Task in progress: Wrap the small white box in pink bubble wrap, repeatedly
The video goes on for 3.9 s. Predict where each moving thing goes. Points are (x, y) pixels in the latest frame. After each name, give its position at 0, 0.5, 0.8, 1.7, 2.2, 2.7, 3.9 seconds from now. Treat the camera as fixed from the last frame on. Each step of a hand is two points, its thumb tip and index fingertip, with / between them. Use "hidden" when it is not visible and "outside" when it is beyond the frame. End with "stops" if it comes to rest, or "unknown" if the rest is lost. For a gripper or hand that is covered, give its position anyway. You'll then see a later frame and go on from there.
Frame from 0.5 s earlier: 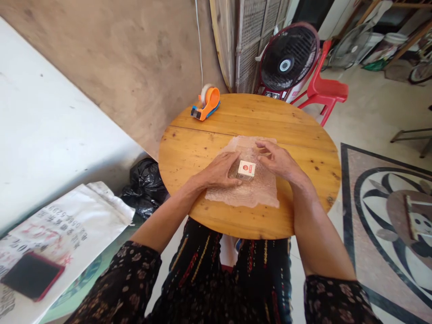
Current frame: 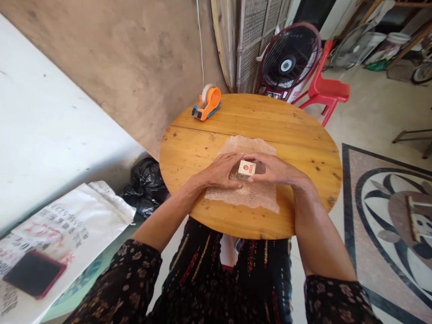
small white box with red logo: (246, 169) (254, 166) (280, 170) (301, 177) stops
left hand: (242, 187)/(248, 156) (241, 188)/(245, 155) (240, 188)/(244, 158) (240, 188)/(243, 158) (237, 186)/(240, 155) (236, 172)/(236, 154) (235, 171)/(242, 164)
right hand: (248, 180)/(240, 159) (257, 172)/(251, 162) (280, 178)/(279, 166) (247, 190)/(235, 185) (249, 165)/(248, 154) (254, 164)/(258, 156) (254, 162)/(258, 156)

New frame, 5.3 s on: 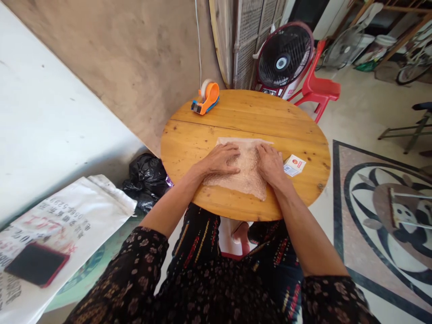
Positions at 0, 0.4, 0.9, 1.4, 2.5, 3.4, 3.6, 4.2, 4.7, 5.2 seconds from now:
small white box with red logo: (294, 166) (294, 166) (290, 164) (249, 155) (238, 158) stops
pink bubble wrap sheet: (242, 167) (241, 166) (240, 166) (238, 169) (237, 166) (237, 167) (237, 167) (236, 166) (236, 155) (237, 154)
left hand: (237, 171)/(241, 155) (238, 171)/(242, 152) (238, 171)/(241, 151) (238, 170)/(242, 150) (225, 162)/(239, 141) (226, 163)/(241, 141) (226, 164)/(242, 144) (227, 162)/(241, 147) (228, 158)/(242, 145) (233, 146)/(240, 148)
right hand: (261, 156)/(256, 147) (267, 156)/(258, 150) (284, 168)/(291, 153) (243, 163)/(246, 142) (239, 167)/(235, 149) (240, 159)/(241, 142) (243, 154)/(241, 143) (234, 197)/(231, 167) (242, 173)/(238, 173) (243, 157)/(244, 160)

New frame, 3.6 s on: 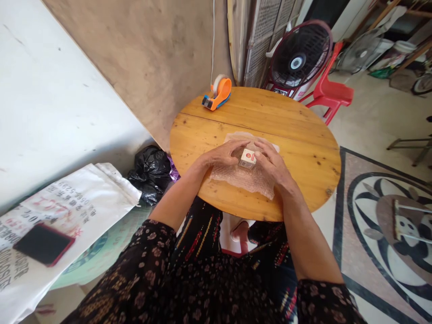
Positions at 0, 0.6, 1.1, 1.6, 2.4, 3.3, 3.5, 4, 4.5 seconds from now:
pink bubble wrap sheet: (246, 166) (245, 165) (246, 153) (248, 153) (250, 154) (250, 155) stops
left hand: (235, 162)/(253, 142) (237, 160)/(251, 146) (238, 155)/(252, 144) (244, 144)/(250, 147) (244, 156)/(245, 153) (241, 155)/(245, 154) (242, 156)/(245, 155) (244, 157)/(246, 155) (235, 154)/(226, 157)
right hand: (255, 153)/(252, 142) (242, 195)/(241, 165) (252, 172)/(247, 172) (254, 156)/(254, 159) (250, 154)/(259, 159) (252, 159)/(262, 162) stops

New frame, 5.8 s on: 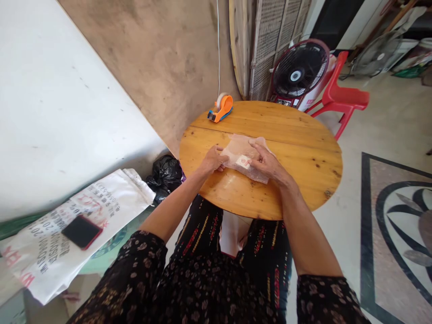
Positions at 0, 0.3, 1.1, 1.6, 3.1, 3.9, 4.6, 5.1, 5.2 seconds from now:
left hand: (227, 158)/(223, 151) (230, 157)/(229, 159) (235, 154)/(234, 157) (241, 155)/(242, 158) (238, 157)/(236, 157) (237, 153)/(234, 154) (240, 158)/(241, 162) (235, 162)/(237, 167) (237, 162)/(238, 168)
right hand: (249, 161)/(248, 143) (249, 161)/(248, 142) (248, 162)/(247, 143) (247, 162)/(246, 145) (245, 161)/(241, 157) (245, 162)/(236, 161) (243, 162)/(240, 163) stops

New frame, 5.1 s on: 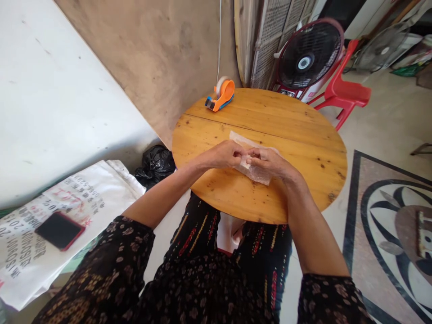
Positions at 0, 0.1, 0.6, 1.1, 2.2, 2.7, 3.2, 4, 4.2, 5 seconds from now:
right hand: (246, 160)/(245, 162) (245, 160)/(244, 161) (244, 161)/(239, 161) (244, 160)/(238, 158) (256, 163)/(267, 169) (263, 167)/(273, 164) (265, 164)/(268, 170) (261, 167)/(260, 166) (260, 170)/(256, 168) (255, 165)/(258, 146)

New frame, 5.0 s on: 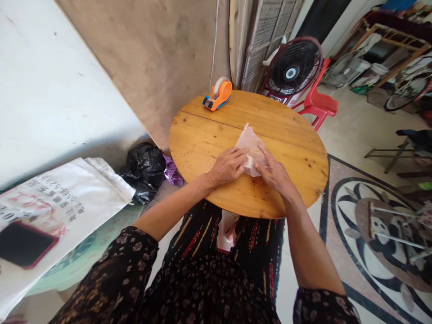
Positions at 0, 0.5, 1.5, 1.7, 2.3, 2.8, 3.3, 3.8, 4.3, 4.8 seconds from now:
right hand: (257, 165)/(259, 146) (256, 158)/(254, 154) (251, 152)/(250, 149) (249, 153)/(246, 149) (253, 157)/(247, 140) (253, 159)/(244, 143) (259, 158)/(254, 143) (258, 154)/(262, 134) (258, 145)/(253, 144) (253, 134)/(254, 137)

